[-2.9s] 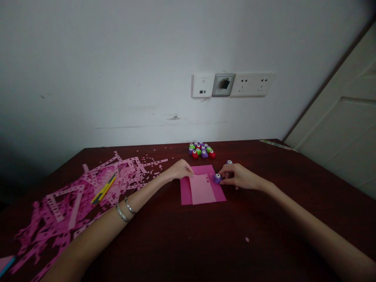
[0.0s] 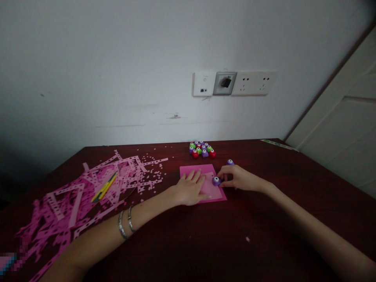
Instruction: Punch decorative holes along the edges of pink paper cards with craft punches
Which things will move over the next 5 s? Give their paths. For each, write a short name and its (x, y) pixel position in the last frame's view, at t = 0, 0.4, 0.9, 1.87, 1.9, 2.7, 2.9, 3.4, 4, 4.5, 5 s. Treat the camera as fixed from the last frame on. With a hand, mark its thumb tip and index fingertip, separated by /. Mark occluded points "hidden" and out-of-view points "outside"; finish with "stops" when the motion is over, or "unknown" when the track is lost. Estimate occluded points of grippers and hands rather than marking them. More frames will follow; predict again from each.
right hand: (220, 185)/(218, 180) (220, 186)/(218, 181) (221, 183)/(220, 179) (221, 173)/(230, 183) (221, 174)/(230, 184) (213, 180)/(222, 187) (213, 180)/(222, 186) (216, 182)/(221, 187) stops

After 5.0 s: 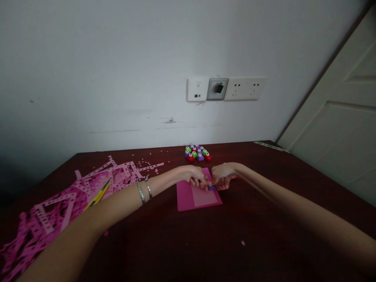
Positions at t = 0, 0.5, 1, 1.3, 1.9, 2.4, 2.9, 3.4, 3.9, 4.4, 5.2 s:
left hand: (208, 189)/(207, 194) (207, 189)/(207, 193) (214, 187)/(206, 193) (214, 186)/(208, 195) (213, 186)/(208, 193) (215, 183)/(209, 192) (215, 182)/(209, 192) (212, 187)/(209, 193) (209, 188)/(208, 192) (211, 187)/(208, 189) (205, 198)/(201, 183)
right hand: (214, 186)/(216, 189) (213, 187)/(216, 188) (212, 186)/(217, 190) (209, 187)/(218, 191) (208, 185)/(220, 192) (208, 184)/(219, 192) (208, 178)/(219, 192) (207, 180)/(219, 193) (207, 184)/(220, 193) (209, 182)/(219, 193) (214, 190)/(210, 182)

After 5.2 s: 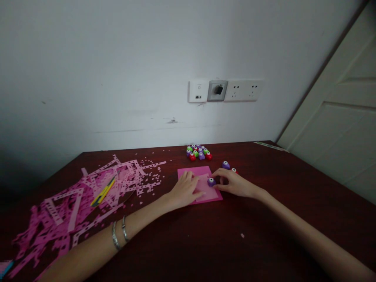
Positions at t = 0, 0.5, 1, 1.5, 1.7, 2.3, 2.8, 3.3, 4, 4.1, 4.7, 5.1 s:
purple craft punch: (211, 182) (212, 182) (221, 181) (231, 179) (235, 178) (236, 176) (237, 174) (237, 174) (237, 174) (237, 174) (237, 174) hidden
red craft punch: (193, 157) (193, 157) (193, 157) (193, 157) (193, 157) (193, 157) (193, 157) (193, 157) (192, 157) (192, 157) (197, 165) (201, 170)
left hand: (206, 194)/(201, 181) (204, 196)/(200, 180) (204, 195)/(200, 181) (202, 193)/(200, 180) (202, 192)/(199, 180) (201, 192)/(199, 180) (200, 189)/(198, 179) (190, 160)/(186, 157) (193, 160)/(189, 159) (192, 160)/(189, 159) (197, 170)/(194, 166) (202, 176)/(198, 171)
right hand: (215, 186)/(211, 179) (214, 185)/(210, 181) (223, 185)/(221, 181) (234, 181)/(232, 179) (237, 182)/(235, 179) (222, 169)/(226, 176) (218, 176)/(221, 182) (218, 175)/(221, 181) (218, 175)/(221, 181) (218, 175)/(221, 181) (218, 175)/(221, 181) (214, 170)/(214, 173)

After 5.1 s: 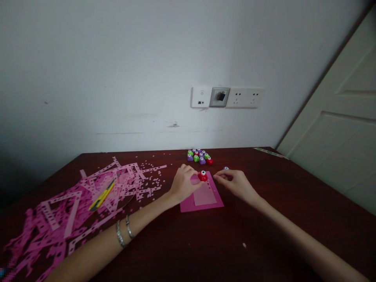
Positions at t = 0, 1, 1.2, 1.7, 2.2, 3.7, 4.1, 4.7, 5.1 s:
red craft punch: (203, 176) (209, 176) (217, 181) (219, 187) (218, 187) (217, 188) stops
left hand: (203, 182)/(199, 177) (203, 181)/(200, 176) (191, 181)/(192, 182) (192, 181)/(190, 180) (191, 181)/(191, 181) (193, 179)/(194, 180) stops
right hand: (215, 176)/(215, 179) (209, 180)/(211, 182) (219, 185)/(217, 184) (221, 190)/(218, 190) (221, 190)/(218, 190) (221, 190)/(217, 189) (220, 191)/(215, 190) stops

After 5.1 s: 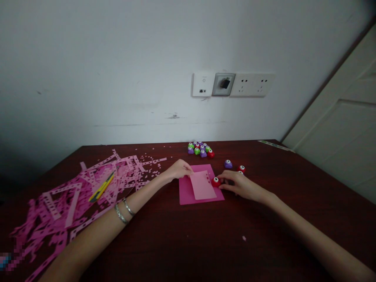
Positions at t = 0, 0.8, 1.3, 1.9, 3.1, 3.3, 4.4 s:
left hand: (194, 173)/(194, 175) (207, 193)/(204, 176) (207, 198)/(203, 182) (212, 204)/(206, 181) (218, 180)/(211, 184) (217, 182)/(212, 186) (214, 184)/(210, 186)
right hand: (219, 186)/(216, 182) (220, 187)/(215, 181) (220, 186)/(216, 182) (219, 186)/(215, 182) (218, 174)/(223, 186) (214, 176)/(223, 187) (210, 182)/(223, 187)

